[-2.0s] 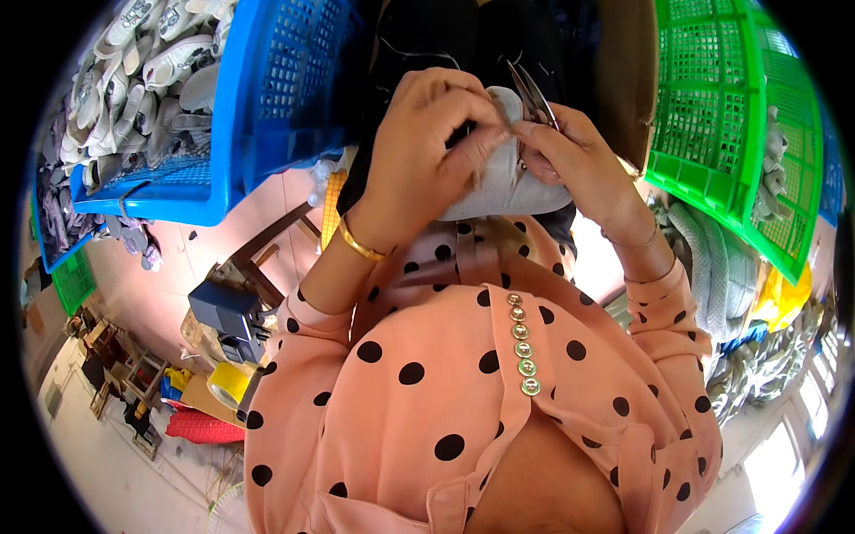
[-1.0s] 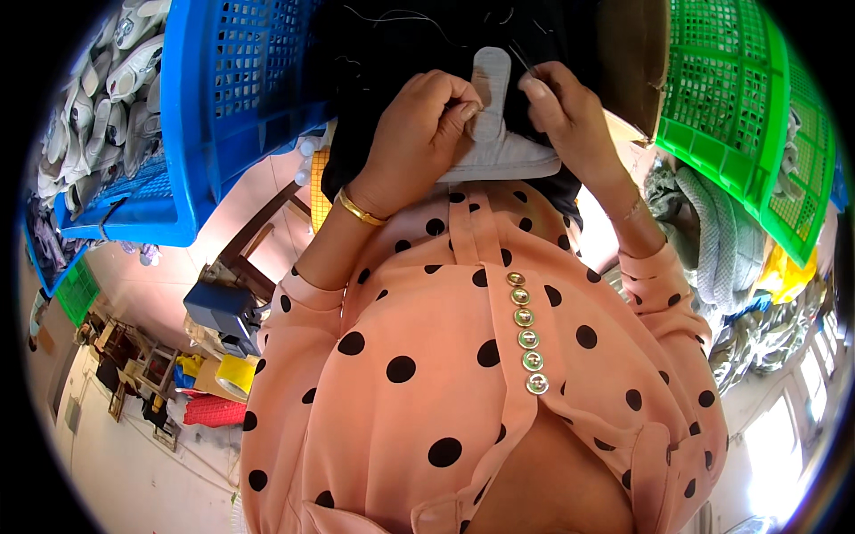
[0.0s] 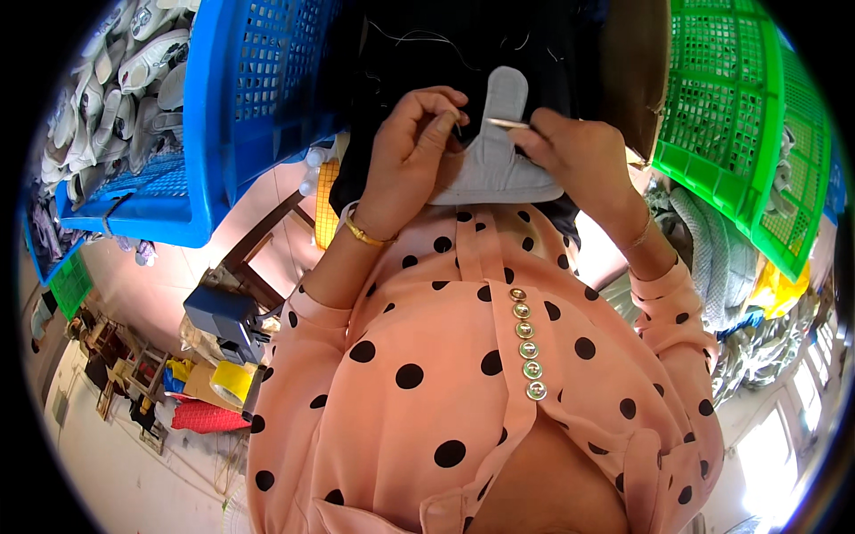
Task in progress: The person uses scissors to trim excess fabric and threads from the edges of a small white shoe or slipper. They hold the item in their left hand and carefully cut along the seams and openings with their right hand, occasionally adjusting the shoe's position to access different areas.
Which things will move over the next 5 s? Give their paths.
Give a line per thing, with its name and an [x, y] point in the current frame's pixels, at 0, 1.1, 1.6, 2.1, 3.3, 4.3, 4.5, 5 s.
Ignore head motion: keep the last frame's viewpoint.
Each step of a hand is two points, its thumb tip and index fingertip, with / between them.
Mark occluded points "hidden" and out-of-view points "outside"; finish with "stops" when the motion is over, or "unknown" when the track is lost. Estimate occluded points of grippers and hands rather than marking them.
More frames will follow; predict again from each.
small metal thread snips: [516, 125] [551, 92] [633, 109] [691, 79] [560, 142] [534, 171] stops
small white strap shoe with tractor print: [492, 171] [491, 172] [471, 81] [559, 175] [495, 222] [488, 233] stops
left hand: [450, 115]/[458, 114] [409, 80]/[406, 53] [511, 120]/[536, 90] [553, 146]/[556, 114] [488, 182]/[487, 166] [482, 193]/[484, 181] stops
right hand: [512, 137]/[547, 138] [525, 99]/[524, 119] [572, 123]/[590, 73] [638, 82]/[609, 57] [514, 163]/[506, 153] [526, 191]/[577, 176] [532, 186]/[576, 177] [536, 191]/[581, 182]

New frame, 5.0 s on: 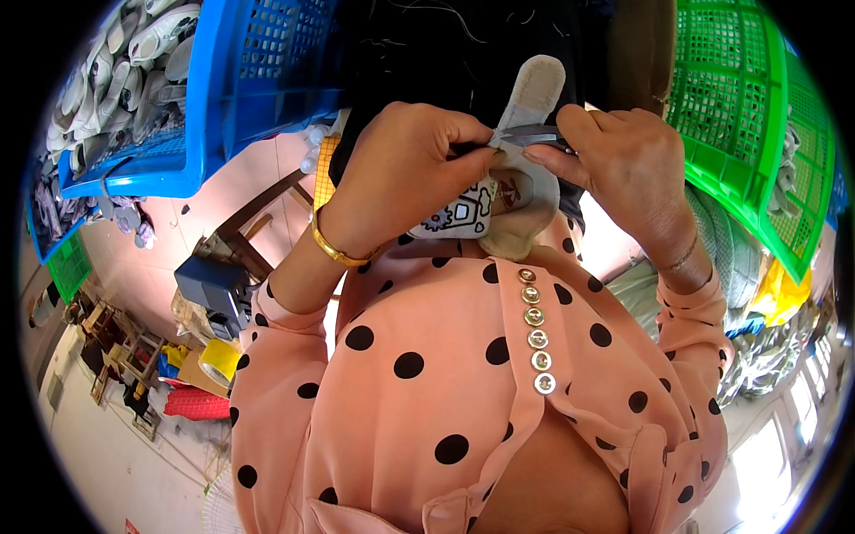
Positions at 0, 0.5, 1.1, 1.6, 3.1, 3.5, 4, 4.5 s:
small metal thread snips: [541, 136] [544, 141] [575, 110] [555, 79] [630, 30] [588, 91] [576, 96] [538, 114]
small white strap shoe with tractor print: [494, 198] [499, 201] [499, 202] [499, 188] [478, 134] [507, 127] [535, 133] [498, 93]
left hand: [485, 160]/[488, 146] [488, 165]/[494, 148] [496, 164]/[498, 152] [488, 129]/[479, 125] [440, 59]/[455, 74] [458, 51]/[473, 65] [499, 174]/[526, 148] [507, 160]/[510, 137]
right hand: [540, 155]/[586, 146] [544, 163]/[593, 153] [558, 138]/[605, 127] [523, 93]/[524, 118] [587, 23]/[586, 21] [566, 104]/[568, 91] [582, 113]/[587, 110] [530, 136]/[550, 118]

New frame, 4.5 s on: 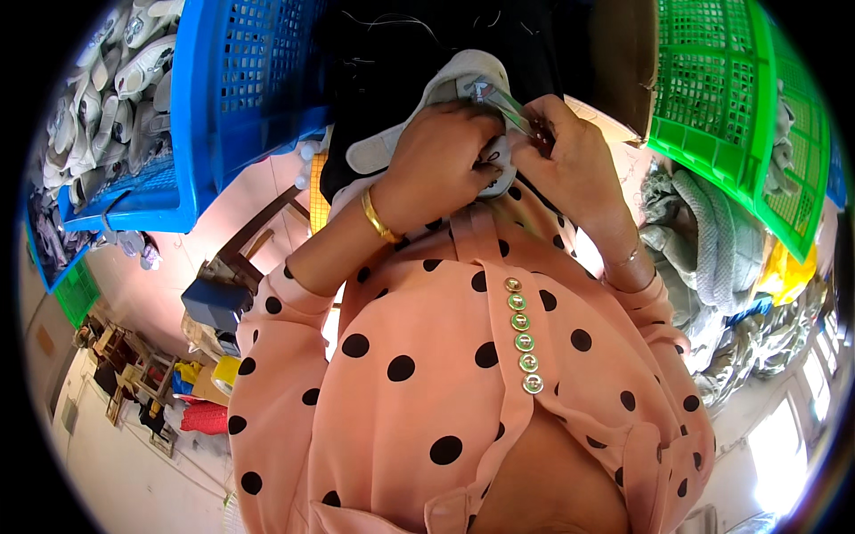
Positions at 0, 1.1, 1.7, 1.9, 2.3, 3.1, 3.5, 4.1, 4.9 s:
small metal thread snips: [516, 117] [567, 123] [561, 123] [566, 114] [583, 87] [627, 13] [520, 111] [566, 82] [541, 96]
small white strap shoe with tractor print: [474, 100] [492, 119] [492, 119] [498, 104] hidden hidden hidden hidden hidden
small white strap shoe with tractor print: hidden hidden hidden hidden hidden [147, 0] [492, 166] [506, 116] [497, 125]
left hand: [489, 166]/[490, 143] [482, 179]/[502, 165] [496, 190]/[513, 175] [491, 166]/[523, 133] [139, 53]/[146, 34] unknown
right hand: [509, 141]/[528, 120] [547, 132]/[534, 127] [532, 130]/[540, 123] [535, 133]/[543, 126] [811, 154]/[795, 128] [584, 6]/outside [500, 145]/[483, 135] [540, 92]/[543, 114] [536, 112]/[554, 122]

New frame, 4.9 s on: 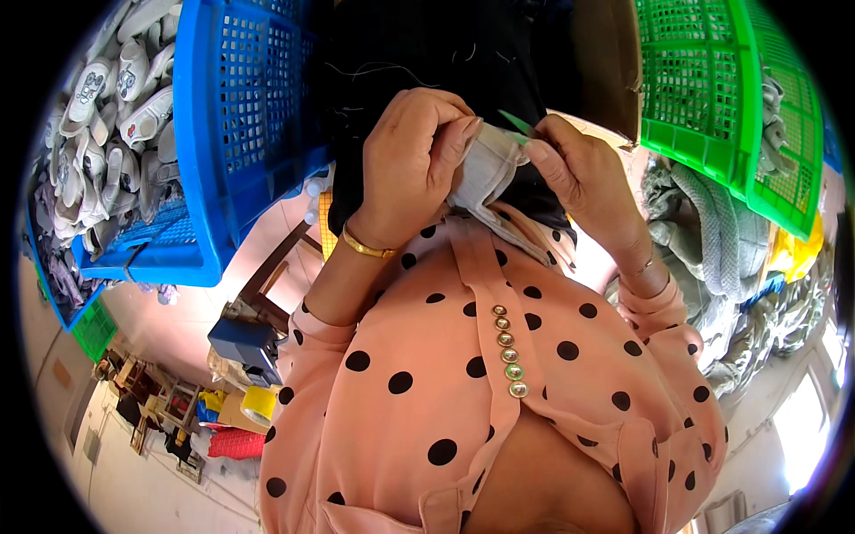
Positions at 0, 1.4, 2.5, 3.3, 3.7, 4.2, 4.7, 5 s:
small metal thread snips: [524, 131] [552, 118] [552, 121] [553, 125] [550, 125] [548, 129] [552, 127] [560, 132]
small white strap shoe with tractor print: [484, 167] [502, 174] [498, 174] [500, 175] [500, 176] [501, 178] [499, 177] [494, 181]
left hand: [477, 122]/[462, 122] [389, 84]/[415, 94] [478, 147]/[480, 145] [480, 149]/[480, 146] [472, 144]/[471, 146] [461, 178]/[468, 156] [475, 127]/[476, 112] [495, 137]/[470, 164]
right hand: [519, 151]/[539, 153] [520, 145]/[520, 107] [516, 141]/[530, 117] [516, 142]/[531, 116] [515, 142]/[530, 114] [519, 146]/[526, 119] [519, 141]/[535, 115] [523, 141]/[538, 119]

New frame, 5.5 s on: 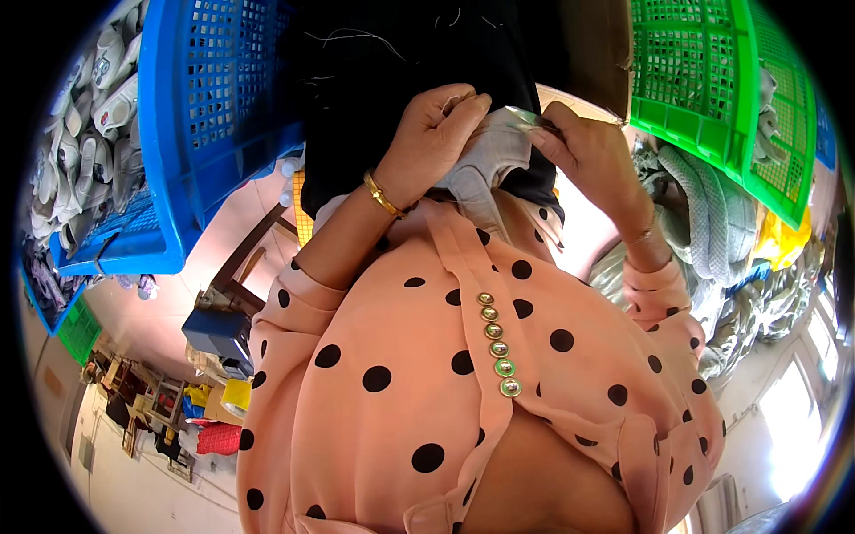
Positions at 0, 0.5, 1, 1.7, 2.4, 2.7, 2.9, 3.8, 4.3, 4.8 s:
small metal thread snips: [536, 120] [501, 125] [505, 136] [475, 146] [477, 146] [483, 138] [494, 102] [521, 178] [529, 192] [548, 130]
small white strap shoe with tractor print: [484, 160] [477, 164] [468, 166] [468, 173] [468, 171] [460, 171] [469, 160] [485, 160] [477, 159] [513, 141]
left hand: [488, 102]/[470, 135] [475, 94]/[467, 119] [429, 165]/[431, 148] [432, 176]/[438, 155] [435, 152]/[437, 146] [412, 140]/[413, 129] [440, 175]/[437, 134] [464, 183]/[465, 174] [411, 133]/[415, 132] [487, 163]/[522, 102]
right hand: [525, 137]/[549, 127] [508, 138]/[548, 128] [501, 149]/[543, 135] [483, 161]/[522, 143] [483, 165]/[520, 144] [477, 152]/[519, 136] [480, 124]/[517, 125] [518, 198]/[566, 185] [505, 223]/[533, 198] [531, 158]/[557, 149]

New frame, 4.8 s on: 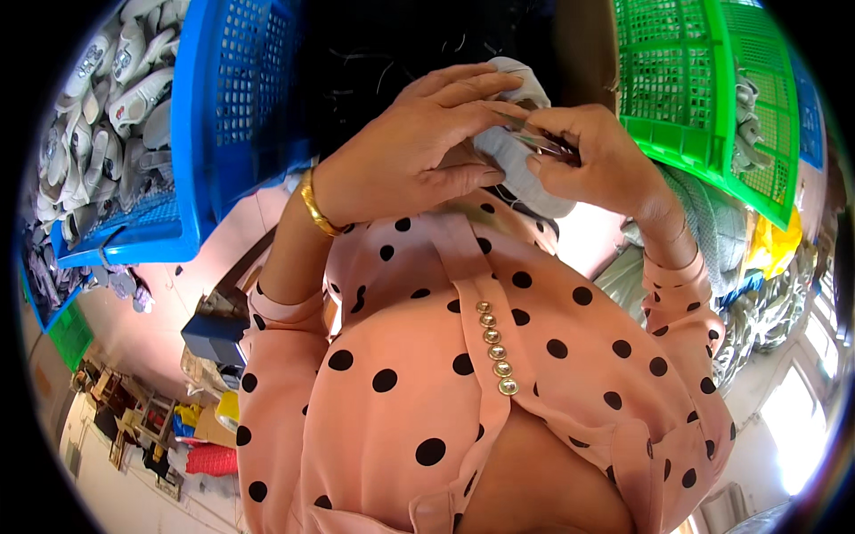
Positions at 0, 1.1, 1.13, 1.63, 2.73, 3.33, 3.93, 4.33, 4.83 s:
small metal thread snips: [544, 140] [503, 84] [508, 77] [541, 78] [505, 81] [555, 37] [521, 101] [521, 109] [536, 76]
small white strap shoe with tractor print: [514, 150] [467, 140] [466, 146] [454, 158] [469, 167] [465, 160] [459, 146] [434, 69] [465, 164]
left hand: [492, 169]/[522, 115] [450, 92]/[442, 91] [449, 93]/[441, 94] [424, 95]/[427, 86] [444, 102]/[448, 92] [433, 95]/[435, 91] [427, 88]/[432, 77] [464, 137]/[463, 104] [481, 138]/[458, 98]
right hand: [530, 165]/[552, 157] [492, 92]/[504, 74] [495, 87]/[509, 74] [519, 102]/[568, 91] [494, 99]/[550, 94] [516, 51]/[549, 35] [504, 119]/[553, 123] [464, 153]/[502, 106] [501, 98]/[490, 109]

